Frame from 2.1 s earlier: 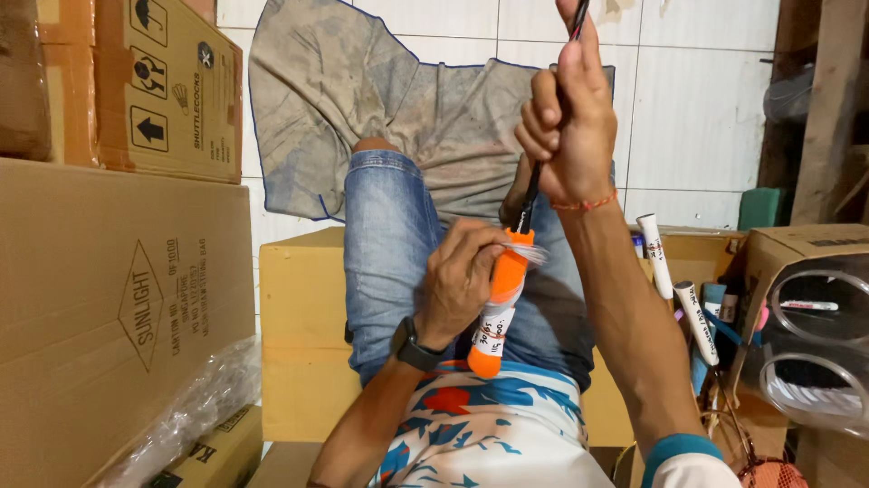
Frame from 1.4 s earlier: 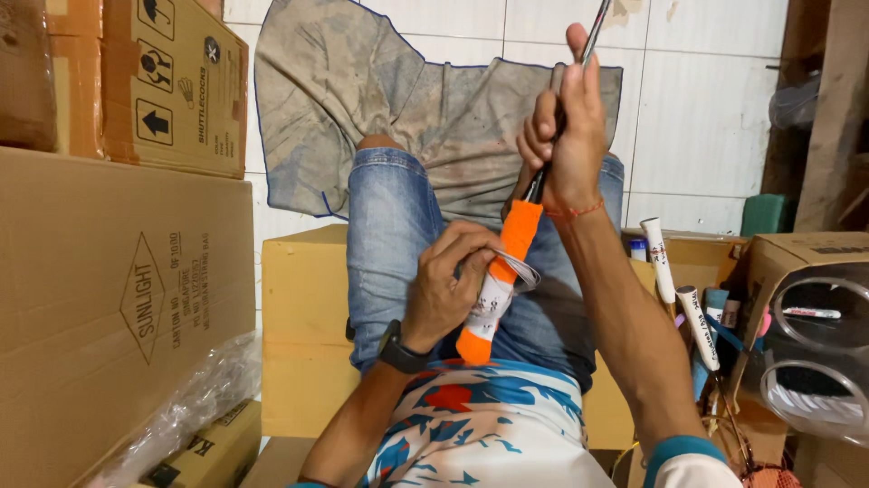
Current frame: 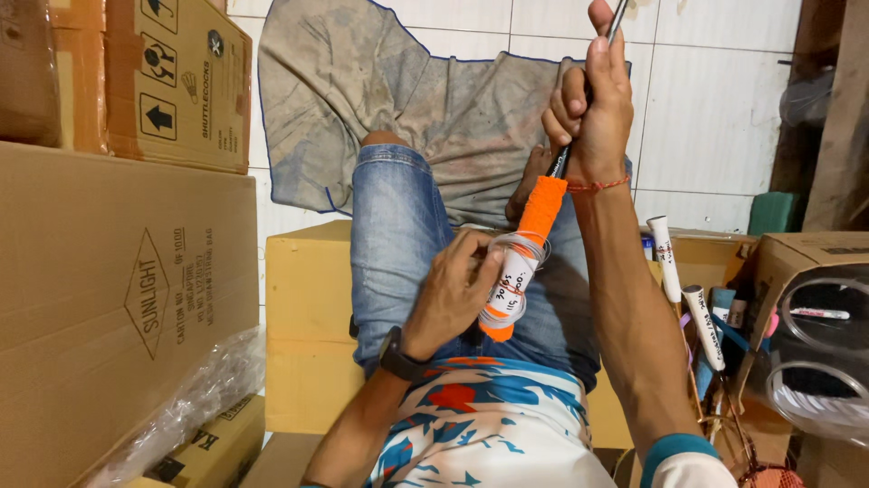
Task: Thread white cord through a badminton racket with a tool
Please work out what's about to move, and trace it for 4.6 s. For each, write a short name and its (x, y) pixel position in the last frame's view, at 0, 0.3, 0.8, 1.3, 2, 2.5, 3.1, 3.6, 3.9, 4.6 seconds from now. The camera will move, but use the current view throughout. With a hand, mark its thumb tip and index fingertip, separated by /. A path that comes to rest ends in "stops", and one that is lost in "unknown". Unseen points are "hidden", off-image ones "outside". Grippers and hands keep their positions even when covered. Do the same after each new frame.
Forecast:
black badminton racket with orange grip: (612, 30) (617, 32) (666, 38) (671, 31) (616, 47) (652, 46) (533, 83) (468, 269) (457, 270) (457, 270)
coil of white cord: (516, 249) (513, 260) (490, 276) (483, 260) (461, 244) (498, 247) (464, 210) (483, 192) (479, 181) (501, 182)
left hand: (498, 252)/(495, 258) (498, 272)/(500, 262) (457, 279)/(474, 272) (504, 286)/(473, 252) (449, 242)/(453, 233) (459, 236)/(471, 227) (447, 237)/(455, 261) (422, 166)/(428, 204) (434, 160)/(452, 181) (483, 174)/(492, 158)
right hand: (602, 40)/(595, 5) (602, 42)/(595, 11) (663, 52)/(657, 23) (665, 38)/(663, 13) (582, 89)/(587, 66) (627, 73)/(643, 41) (532, 117)/(525, 78) (507, 275)/(510, 275) (522, 161)/(513, 146) (490, 174)/(491, 155)

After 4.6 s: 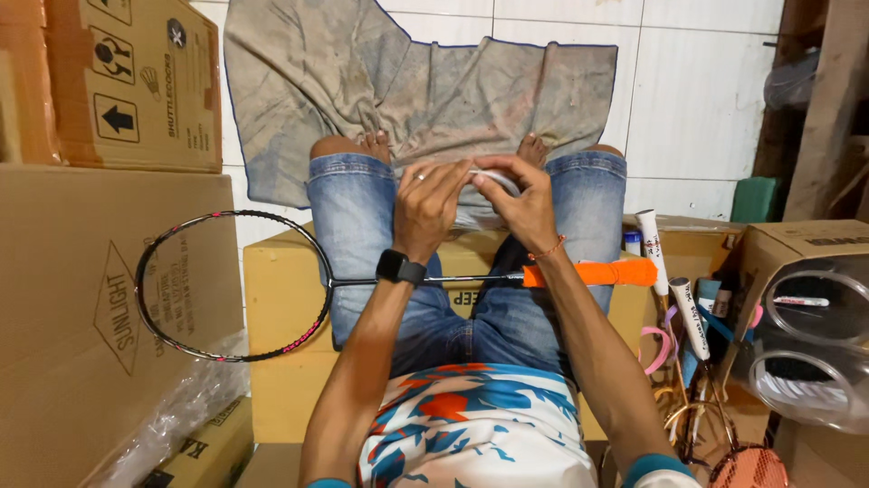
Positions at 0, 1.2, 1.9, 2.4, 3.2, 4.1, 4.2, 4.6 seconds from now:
coil of white cord: (486, 186) (467, 199) (459, 170) (470, 186) (467, 175) stops
left hand: (467, 177)/(476, 161) (457, 182)/(466, 163) (420, 162)/(413, 129) (460, 177)/(447, 141) (445, 161)/(418, 125) (448, 172)/(462, 146) (430, 164)/(435, 137) (434, 163)/(418, 123)
right hand: (475, 178)/(475, 158) (471, 182)/(471, 173) (500, 158)/(503, 149) (470, 177)/(474, 167) (500, 159)/(503, 150) (487, 163)/(488, 154) (502, 157)/(504, 147) (496, 157)/(497, 145)

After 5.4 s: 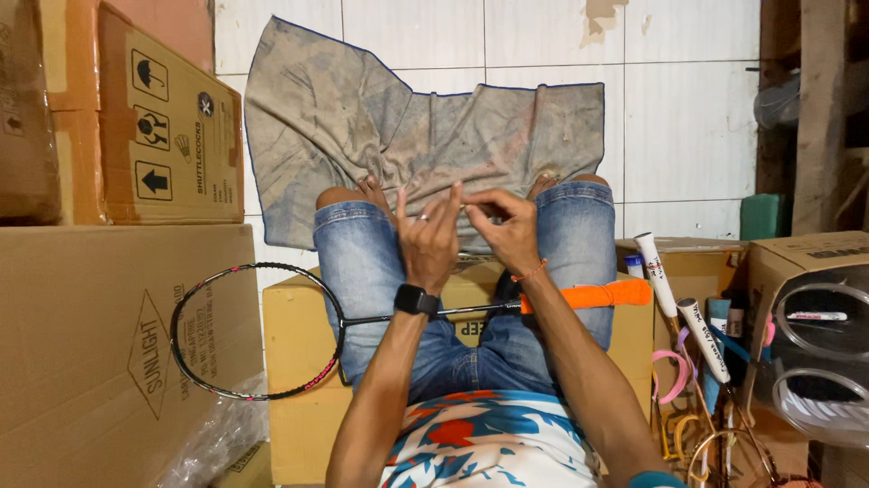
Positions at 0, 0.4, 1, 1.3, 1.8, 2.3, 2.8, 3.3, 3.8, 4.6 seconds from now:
left hand: (453, 208)/(462, 185) (428, 206)/(430, 182) (440, 211)/(450, 185) (450, 211)/(464, 186) (442, 207)/(421, 169) (441, 212)/(451, 189) (430, 203)/(410, 171) (447, 210)/(457, 188) (438, 204)/(412, 169) (452, 213)/(461, 185)
right hand: (464, 207)/(463, 196) (492, 194)/(492, 185) (472, 203)/(470, 195) (470, 209)/(472, 198) (488, 195)/(492, 187) (474, 203)/(475, 194) (490, 193)/(492, 185) (467, 206)/(468, 197) (493, 189)/(495, 182) (461, 211)/(461, 201)

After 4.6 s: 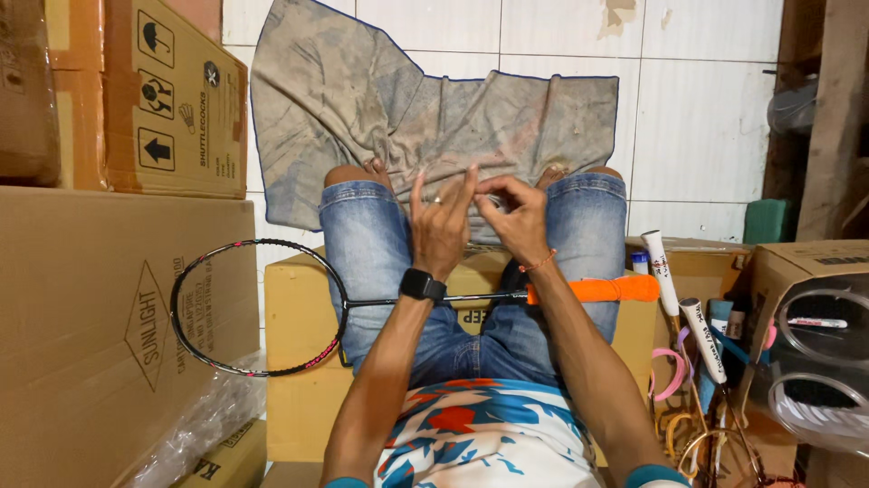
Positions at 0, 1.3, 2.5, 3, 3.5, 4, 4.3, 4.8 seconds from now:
coil of white cord: (474, 205) (477, 206) (476, 199) (475, 190) (482, 203) (476, 187) (474, 189) (477, 198)
left hand: (463, 199)/(475, 169) (470, 202)/(479, 166) (472, 197)/(454, 153) (436, 187)/(432, 154) (472, 197)/(485, 166) (442, 190)/(428, 150) (439, 190)/(430, 151) (451, 196)/(461, 173)
right hand: (473, 197)/(473, 186) (475, 199)/(475, 190) (486, 193)/(487, 182) (513, 177)/(519, 168) (472, 198)/(476, 185) (514, 181)/(521, 168) (512, 181)/(519, 165) (496, 184)/(504, 168)

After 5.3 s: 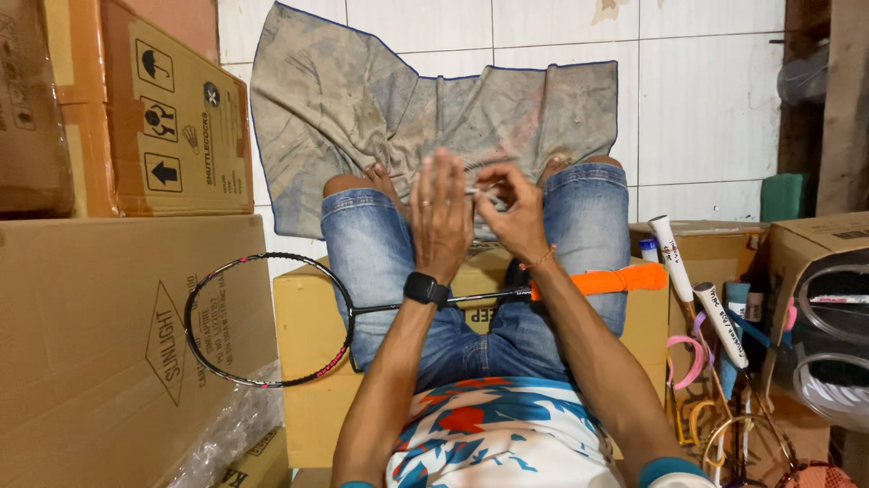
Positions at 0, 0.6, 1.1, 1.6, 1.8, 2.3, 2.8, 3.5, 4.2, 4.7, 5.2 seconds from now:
left hand: (467, 193)/(460, 158) (463, 190)/(439, 155) (437, 193)/(436, 166) (475, 196)/(456, 157) (433, 190)/(418, 161) (467, 196)/(471, 164) (426, 193)/(421, 165) (445, 191)/(418, 152) (455, 194)/(430, 153) (456, 199)/(462, 175) (443, 197)/(435, 158)
right hand: (476, 193)/(482, 171) (488, 187)/(496, 166) (513, 175)/(522, 157) (482, 190)/(488, 168) (511, 173)/(521, 153) (473, 194)/(476, 174) (510, 174)/(520, 153) (503, 177)/(511, 156) (489, 188)/(494, 165) (487, 184)/(493, 167) (495, 179)/(494, 164)

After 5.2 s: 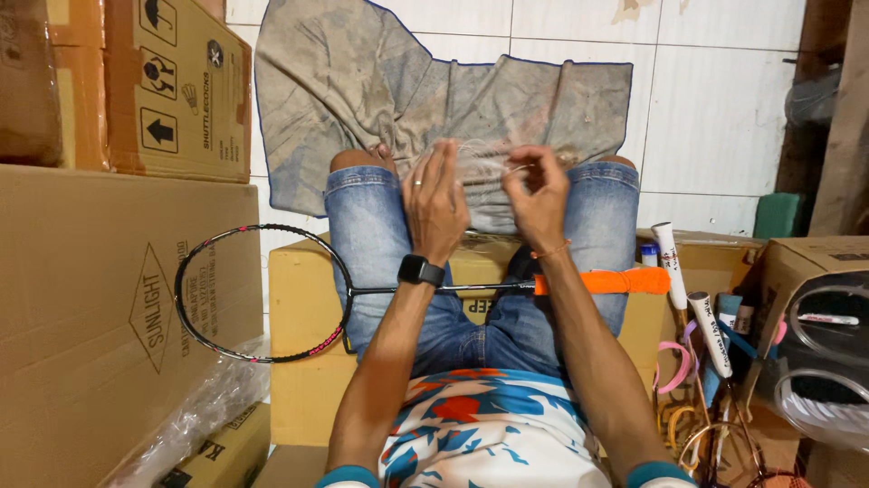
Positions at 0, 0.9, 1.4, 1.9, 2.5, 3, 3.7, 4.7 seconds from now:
coil of white cord: (483, 171) (475, 199) (482, 176) (479, 174) (482, 180) (485, 161) (486, 179) (484, 185)
left hand: (456, 182)/(453, 141) (459, 210)/(459, 140) (466, 178)/(477, 159) (449, 181)/(440, 136) (436, 200)/(453, 148) (419, 193)/(414, 133) (483, 181)/(481, 144) (479, 185)/(482, 148)
right hand: (511, 169)/(513, 153) (503, 172)/(506, 157) (500, 172)/(503, 162) (507, 171)/(519, 154) (517, 164)/(530, 151) (549, 157)/(560, 150) (490, 180)/(497, 169) (482, 184)/(486, 170)

